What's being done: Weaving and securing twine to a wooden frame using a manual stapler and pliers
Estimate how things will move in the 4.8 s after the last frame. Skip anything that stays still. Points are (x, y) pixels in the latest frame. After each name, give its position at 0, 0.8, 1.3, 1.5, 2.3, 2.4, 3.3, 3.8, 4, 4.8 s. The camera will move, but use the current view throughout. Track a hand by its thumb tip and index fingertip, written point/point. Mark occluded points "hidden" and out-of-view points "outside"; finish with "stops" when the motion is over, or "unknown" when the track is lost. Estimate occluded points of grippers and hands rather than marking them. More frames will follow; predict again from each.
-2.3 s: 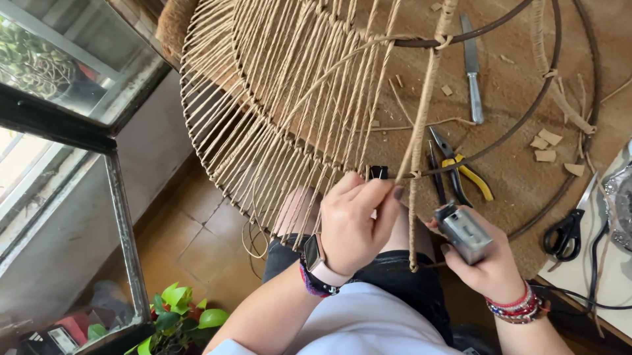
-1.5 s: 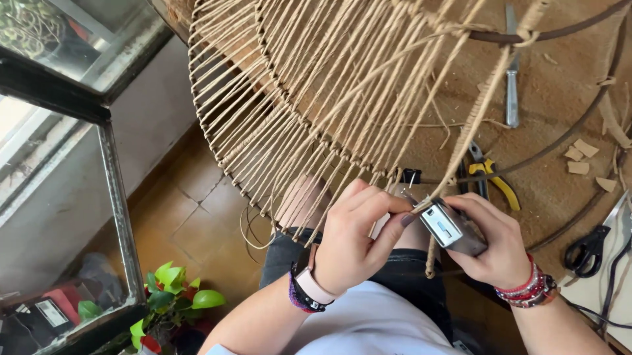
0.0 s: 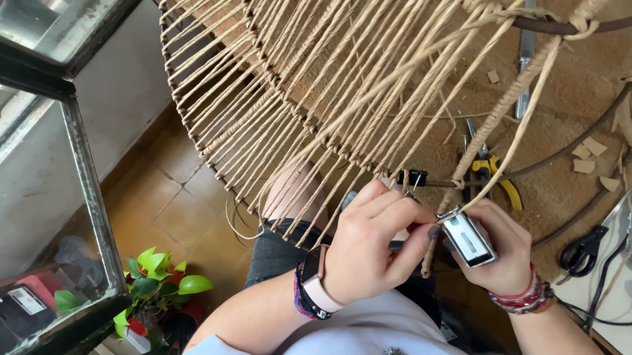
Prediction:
grey metal plier stapler: (468, 238) (477, 241) (486, 229) (544, 206) (523, 326) (530, 331) (523, 314) (502, 282) (502, 285) (490, 274)
yellow and black needle-nose pliers: (490, 170) (490, 170) (490, 170) (490, 170) (490, 170) (490, 170) (515, 202) (583, 345) (582, 342) (553, 327)
loose tan twine strand: (507, 160) (513, 157) (499, 161) (490, 162) (509, 198) stops
left hand: (430, 225)/(429, 227) (449, 231)/(446, 235) (450, 225)/(445, 230) (436, 222)/(434, 233) (537, 354)/(537, 312) outside/(547, 324) (508, 323)/(522, 290) (502, 297)/(527, 286) (501, 301)/(527, 290) (491, 291)/(519, 284)
right hand: (451, 239)/(459, 217) (466, 263)/(468, 213) (479, 264)/(463, 218) (519, 238)/(502, 205) (520, 315)/(501, 266) (534, 319)/(517, 282) (519, 223)/(535, 227) outside/(613, 321) outside/(616, 317) (588, 345)/(579, 310)

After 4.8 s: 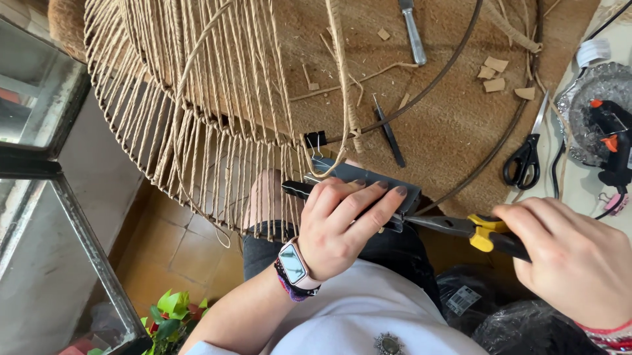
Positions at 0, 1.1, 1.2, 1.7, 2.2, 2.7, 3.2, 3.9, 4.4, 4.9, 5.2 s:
grey metal plier stapler: (373, 193) (377, 195) (378, 194) (374, 194) (371, 195) (368, 207) (365, 198) (372, 198) (373, 205) (375, 207) (378, 221)
yellow and black needle-nose pliers: (478, 232) (486, 233) (482, 232) (477, 233) (471, 229) (480, 220) (475, 229) (444, 259) (430, 217) (467, 102) (460, 98)
left hand: (379, 207)/(399, 193) (381, 210)/(400, 193) (381, 208)/(400, 193) (378, 210)/(401, 195) (378, 212)/(398, 194) (381, 216)/(395, 196) (375, 211)/(396, 194) (374, 225)/(389, 197) (356, 207)/(376, 193) (388, 220)/(381, 191) (380, 236)/(372, 204)
right hand: (520, 240)/(499, 209) (517, 253)/(509, 207) (531, 261)/(506, 208) (509, 243)/(502, 208) (506, 239)/(496, 202) (565, 203)/(512, 183) (526, 204)/(509, 202) (464, 284)/(447, 289) (438, 261)/(415, 249) (464, 115)/(494, 113) (422, 222)/(378, 194)

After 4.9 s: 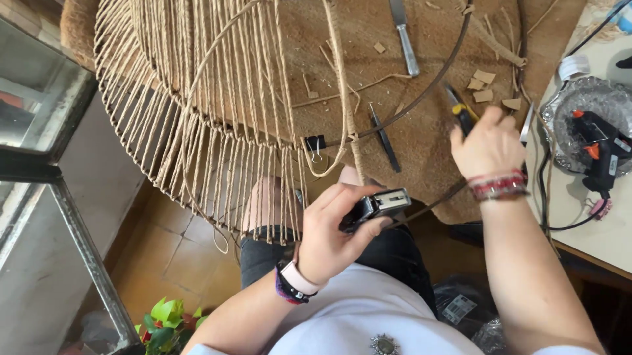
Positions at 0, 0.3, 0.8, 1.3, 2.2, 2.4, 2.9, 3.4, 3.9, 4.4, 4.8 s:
grey metal plier stapler: (375, 207) (377, 219) (408, 200) (384, 178) (386, 172) (374, 179) (360, 185) (362, 184) (365, 183) (361, 180) (445, 164)
loose tan twine strand: (345, 118) (345, 118) (345, 118) (305, 99) (294, 111) (300, 113) (305, 104) (305, 102) (305, 101) (310, 100) (315, 104)
left hand: (388, 219)/(380, 192) (381, 233)/(372, 204) (340, 178)/(332, 158) (293, 158)/(304, 152) (268, 171)/(294, 177) (278, 171)/(292, 169) (285, 168)/(288, 165) (286, 166)/(287, 162) (287, 167)/(289, 163) (289, 166)/(295, 164) (302, 168)/(309, 144)
right hand: (458, 125)/(487, 123) (419, 222)/(377, 198) (397, 212)/(378, 192) (379, 198)/(372, 186) (381, 195)/(371, 171) (370, 199)/(368, 166) (359, 199)/(356, 166) (364, 200)/(361, 164) (359, 201)/(363, 168) (363, 203)/(364, 161) (436, 194)/(434, 179)

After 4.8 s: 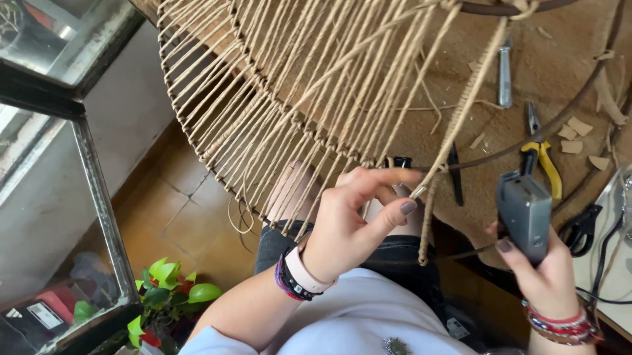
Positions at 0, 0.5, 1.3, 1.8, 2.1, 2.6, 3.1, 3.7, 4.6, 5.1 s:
grey metal plier stapler: (523, 214) (492, 164) (481, 156) (481, 156) (481, 156) (513, 195) (473, 227) (441, 223) (437, 217) (530, 207)
loose tan twine strand: (449, 140) (457, 151) (464, 142) (451, 147) (461, 155) (455, 151) (449, 152) (455, 136) (458, 134) (474, 136)
left hand: (411, 206)/(416, 176) (437, 212)/(431, 205) (448, 194)/(432, 228) (427, 211)/(436, 210) (438, 222)/(456, 202) (413, 214)/(422, 211) (396, 207)/(405, 216) (392, 204)/(397, 206) (394, 203)/(399, 204) (417, 209)/(430, 193)
right hand: (501, 241)/(500, 223) (482, 195)/(522, 169) (514, 180)/(533, 162) (520, 180)/(546, 161) (494, 181)/(519, 159) (531, 222)/(513, 244) (454, 244)/(463, 207) (428, 238)/(438, 204) (436, 237)/(440, 195) (501, 236)/(494, 218)

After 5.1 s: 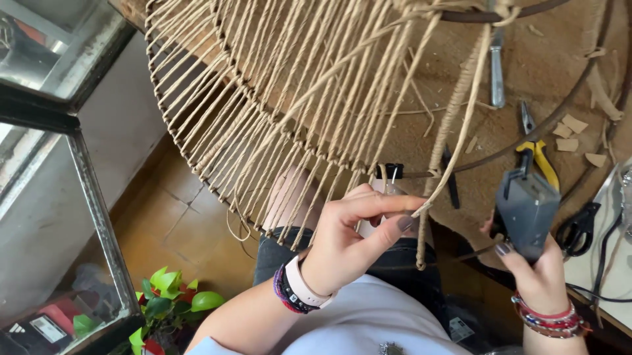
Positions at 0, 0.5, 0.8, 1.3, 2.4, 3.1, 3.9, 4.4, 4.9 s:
grey metal plier stapler: (524, 212) (492, 156) (494, 166) (494, 166) (494, 166) (494, 166) (483, 154) (511, 196) (501, 242)
yellow and black needle-nose pliers: (533, 149) (533, 149) (528, 147) (509, 250) (463, 250) (543, 182) (528, 164) stops
loose tan twine strand: (461, 146) (462, 157) (456, 152) (468, 156) (451, 157) (441, 155) (442, 146) (447, 168) (421, 149)
left hand: (407, 220)/(421, 204) (441, 221)/(444, 218) (440, 221)/(443, 216) (434, 217)/(439, 218) (422, 218)/(434, 193) (426, 225)/(417, 186) (423, 213)/(416, 222) (404, 238)/(422, 229) (371, 214)/(382, 222)
right hand: (497, 240)/(490, 221) (468, 185)/(515, 160) (510, 168)/(547, 152) (514, 266)/(518, 236) (479, 277)/(461, 233) (531, 202)/(554, 188) (472, 181)/(511, 163) (523, 215)/(488, 202) (459, 274)/(462, 238)

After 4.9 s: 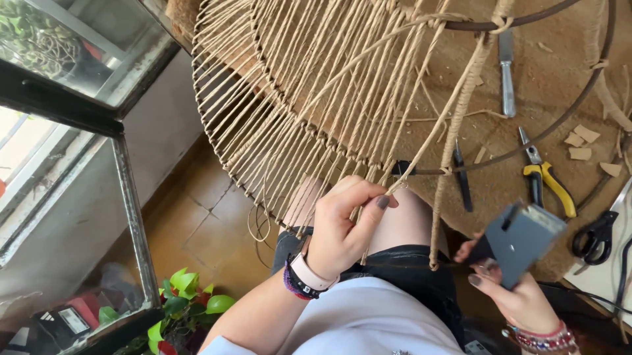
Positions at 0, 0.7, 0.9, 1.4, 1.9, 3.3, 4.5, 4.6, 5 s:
grey metal plier stapler: (513, 244) (405, 202) (400, 194) (407, 197) (406, 199) (440, 234) (413, 200) (414, 199) (416, 204)
loose tan twine strand: (430, 139) (423, 126) (424, 130) (432, 130) (428, 133) (445, 144) (443, 136) stops
left hand: (384, 196)/(394, 206) (362, 176)/(370, 185) (358, 179)/(367, 184) (372, 181)/(376, 188) (373, 181)/(376, 188) (403, 198)/(408, 190) (386, 184)/(387, 184) stops
right hand: (473, 278)/(475, 243) (402, 235)/(411, 201) (399, 226)/(401, 204) (401, 229)/(406, 201) (398, 229)/(403, 206) (415, 249)/(417, 216) (406, 232)/(412, 201) stops

